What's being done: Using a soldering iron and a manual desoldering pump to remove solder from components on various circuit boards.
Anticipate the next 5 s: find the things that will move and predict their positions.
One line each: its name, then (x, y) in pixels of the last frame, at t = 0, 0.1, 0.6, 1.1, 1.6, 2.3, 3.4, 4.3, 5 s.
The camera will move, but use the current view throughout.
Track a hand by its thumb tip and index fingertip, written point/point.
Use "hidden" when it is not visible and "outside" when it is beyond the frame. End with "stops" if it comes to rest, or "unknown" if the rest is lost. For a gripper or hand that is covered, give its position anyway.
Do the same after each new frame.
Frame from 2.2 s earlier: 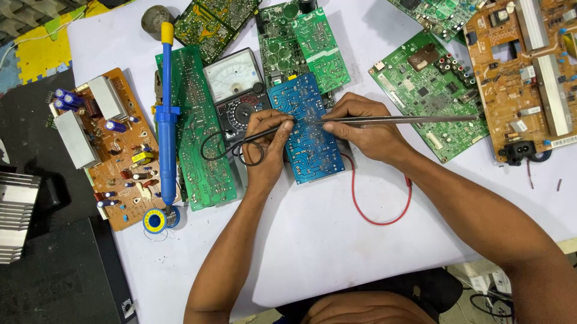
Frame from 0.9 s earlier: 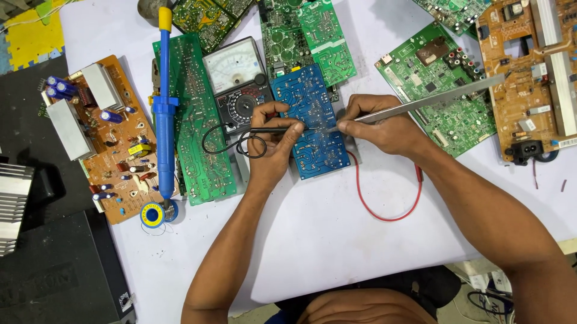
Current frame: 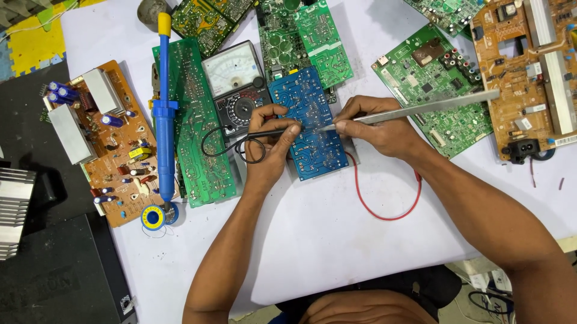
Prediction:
long metal tweezers: (408, 112) (410, 114) (406, 114) (406, 116) (405, 117) (406, 111) (405, 114) (403, 114) (397, 116)
left hand: (297, 126)/(299, 125) (296, 123)/(299, 124) (302, 129)/(304, 129) (298, 124)/(300, 123) (298, 123)/(301, 124) (297, 124)/(291, 115) (304, 130)/(303, 126) (298, 123)/(298, 119) (293, 119)/(294, 115)
right hand: (337, 125)/(338, 125) (337, 133)/(339, 133) (335, 129)/(335, 128) (332, 123)/(332, 124) (333, 123)/(334, 119) (334, 128)/(335, 127) (332, 119)/(330, 110) (329, 122)/(329, 115) (327, 113)/(328, 108)

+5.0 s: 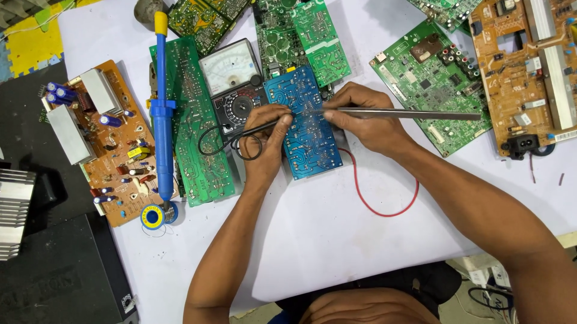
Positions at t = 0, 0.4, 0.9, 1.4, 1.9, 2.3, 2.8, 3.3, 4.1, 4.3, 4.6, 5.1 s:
long metal tweezers: (395, 113) (400, 105) (412, 109) (419, 105) (415, 107) (408, 99) (408, 110) (402, 111) (388, 119) (392, 111) stops
left hand: (291, 117)/(291, 113) (288, 116)/(289, 111) (297, 125)/(296, 121) (294, 121)/(296, 116) (295, 125)/(296, 124) (295, 122)/(296, 121) (302, 133)/(302, 133) (292, 122)/(293, 118) (295, 120)/(294, 113) (288, 114)/(289, 109) (288, 116)/(288, 110) (290, 117)/(292, 113)
right hand: (325, 111)/(326, 106) (325, 117)/(328, 113) (337, 114)/(337, 112) (343, 107)/(342, 107) (339, 114)/(339, 112) (335, 121)/(336, 118) (336, 118)/(335, 113) (330, 122)/(330, 118) (326, 120)/(326, 111) (325, 116)/(325, 107) (325, 117)/(325, 115) (325, 112)/(325, 111)

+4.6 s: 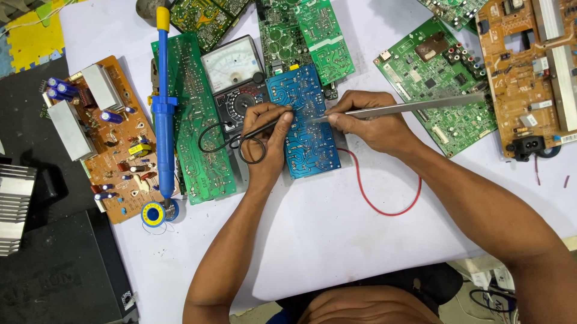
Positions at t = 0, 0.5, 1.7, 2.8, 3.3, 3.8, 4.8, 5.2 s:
black multimeter probe: (266, 127) (266, 127) (267, 127) (265, 126) (262, 125) (264, 125) (270, 131) (275, 134)
left hand: (290, 114)/(291, 107) (293, 115)/(294, 111) (293, 114)/(293, 111) (290, 115)/(293, 114) (282, 109)/(284, 105) (288, 111)/(289, 109) (295, 120)/(296, 117) (301, 124)/(303, 123)
right hand: (328, 115)/(328, 113) (328, 110)/(328, 110) (329, 113)/(329, 109) (333, 107)/(334, 107) (327, 100)/(328, 93) (330, 104)/(330, 99) (336, 114)/(338, 112) (340, 105)/(341, 101)

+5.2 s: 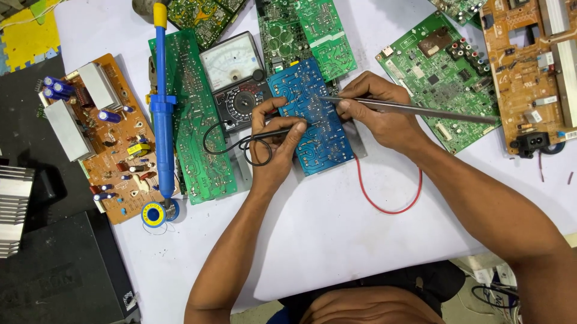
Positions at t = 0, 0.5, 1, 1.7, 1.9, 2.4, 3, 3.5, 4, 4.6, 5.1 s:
long metal tweezers: (408, 109) (410, 103) (412, 98) (408, 102) (408, 103) (408, 107) (406, 108) (405, 109) (403, 105) (395, 114) (400, 109)
black multimeter probe: (275, 133) (273, 132) (274, 131) (272, 129) (273, 130) (270, 128) (274, 130) (270, 127) (271, 127) (270, 125) (269, 122)
right hand: (340, 103)/(341, 99) (341, 110)/(343, 108) (343, 117)/(345, 115) (341, 118)/(343, 118) (339, 116)/(342, 118) (338, 115)/(340, 113) (337, 118)/(334, 115) (337, 115)/(332, 106) (334, 119)/(332, 114) (334, 118)/(331, 104) (336, 119)/(335, 113)

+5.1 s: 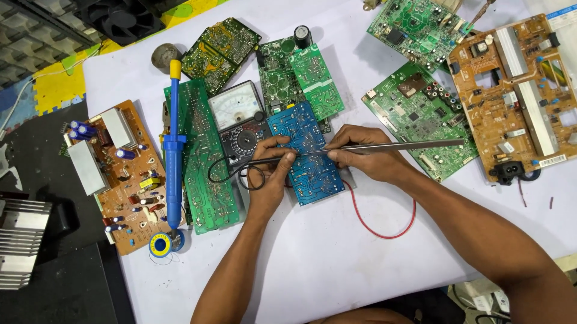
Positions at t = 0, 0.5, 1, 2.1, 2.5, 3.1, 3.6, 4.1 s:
long metal tweezers: (384, 148) (387, 149) (387, 149) (391, 148) (391, 144) (395, 144) stops
black multimeter probe: (270, 160) (273, 163) (273, 163) (272, 163) (274, 164) (275, 167) (278, 167) (283, 172)
left hand: (292, 154)/(297, 154) (297, 157)/(301, 158) (297, 157)/(301, 158) (297, 157)/(300, 158) (299, 161)/(302, 164) (298, 158)/(302, 160) (302, 163)/(306, 164) (307, 174)/(309, 174)
right hand: (330, 156)/(328, 151) (330, 157)/(329, 154) (331, 158)/(328, 152) (332, 156)/(331, 154) (333, 157)/(334, 157) (336, 159)/(338, 159) (337, 161)/(336, 155) (341, 164)/(341, 162)

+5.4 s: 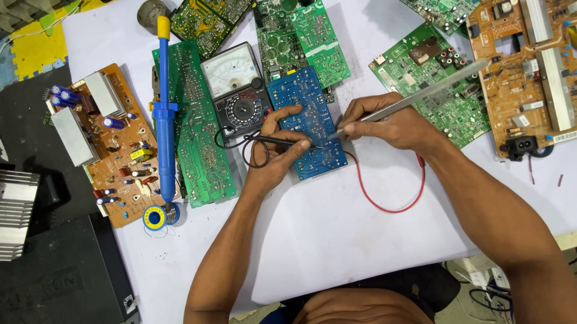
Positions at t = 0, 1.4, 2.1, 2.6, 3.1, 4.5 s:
long metal tweezers: (408, 100) (397, 107) (400, 107) (398, 109) (397, 109) (399, 116)
black multimeter probe: (280, 141) (274, 132) (271, 131) (271, 131) (275, 130) (269, 133)
left hand: (308, 141)/(310, 143) (299, 121)/(298, 116) (295, 120)/(296, 116) (297, 121)/(297, 116) (299, 119)/(298, 114) (293, 122)/(295, 121)
right hand: (343, 132)/(346, 134) (333, 115)/(334, 109) (334, 106)/(334, 104) (332, 111)/(334, 109) stops

